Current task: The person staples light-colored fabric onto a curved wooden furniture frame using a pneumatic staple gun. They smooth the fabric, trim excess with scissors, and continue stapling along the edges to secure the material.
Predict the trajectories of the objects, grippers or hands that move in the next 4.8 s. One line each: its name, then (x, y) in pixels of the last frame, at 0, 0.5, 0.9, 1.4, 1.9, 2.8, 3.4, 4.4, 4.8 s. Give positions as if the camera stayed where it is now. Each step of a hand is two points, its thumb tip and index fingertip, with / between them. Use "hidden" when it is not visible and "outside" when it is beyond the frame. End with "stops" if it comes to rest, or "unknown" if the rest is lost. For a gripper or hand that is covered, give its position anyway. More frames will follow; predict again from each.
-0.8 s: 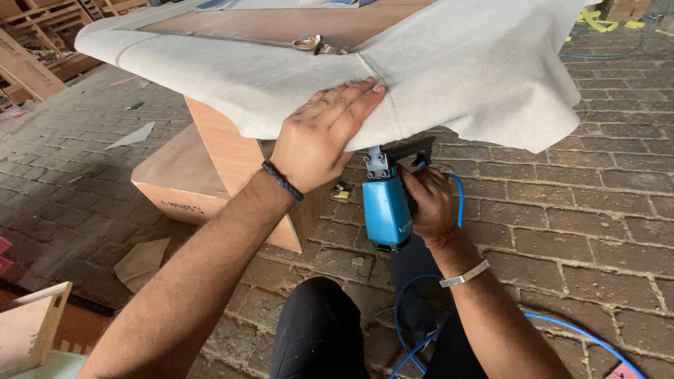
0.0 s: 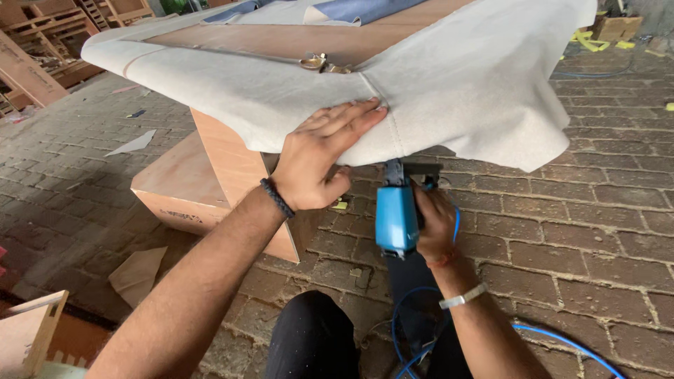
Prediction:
blue pneumatic staple gun: (397, 214) (459, 202) (354, 31) (335, 58) (335, 58) (335, 58) (432, 89) (306, 219) (288, 211)
left hand: (342, 170)/(378, 109) (355, 116)/(365, 94) (341, 113)/(354, 93) (273, 98)/(287, 87) (311, 89)/(334, 75) (290, 181)/(313, 115) (300, 168)/(316, 113) (296, 138)/(316, 104) (298, 142)/(321, 109)
right hand: (396, 209)/(409, 184) (479, 213)/(473, 148) (362, 81)/(368, 34) (398, 114)/(397, 67) unknown

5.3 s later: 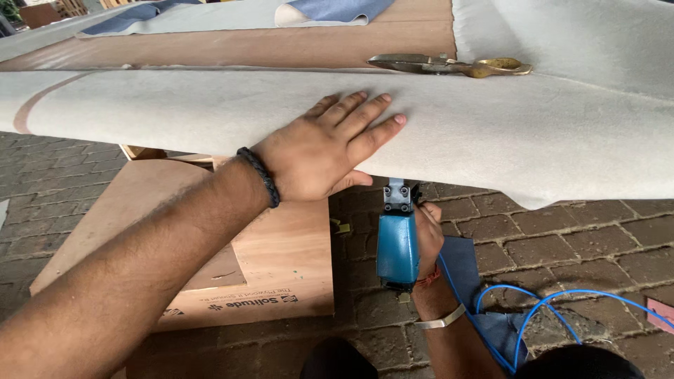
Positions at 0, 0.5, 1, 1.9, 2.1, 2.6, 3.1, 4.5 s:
blue pneumatic staple gun: (398, 240) (362, 228) (437, 235) (586, 256) (532, 301) (546, 288) (499, 274) (545, 296)
left hand: (367, 178)/(395, 116) (328, 140)/(374, 108) (396, 132)/(409, 102) (543, 216)/(632, 146) (536, 197)/(629, 148) (533, 189)/(622, 146) (492, 212)/(609, 139) (570, 195)/(645, 138)
right hand: (390, 219)/(404, 199) (362, 205)/(369, 188) (416, 223)/(424, 215) (501, 236)/(508, 216) (477, 260)/(493, 252) (493, 243)/(520, 238) (462, 237)/(481, 229) (498, 257)/(509, 259)

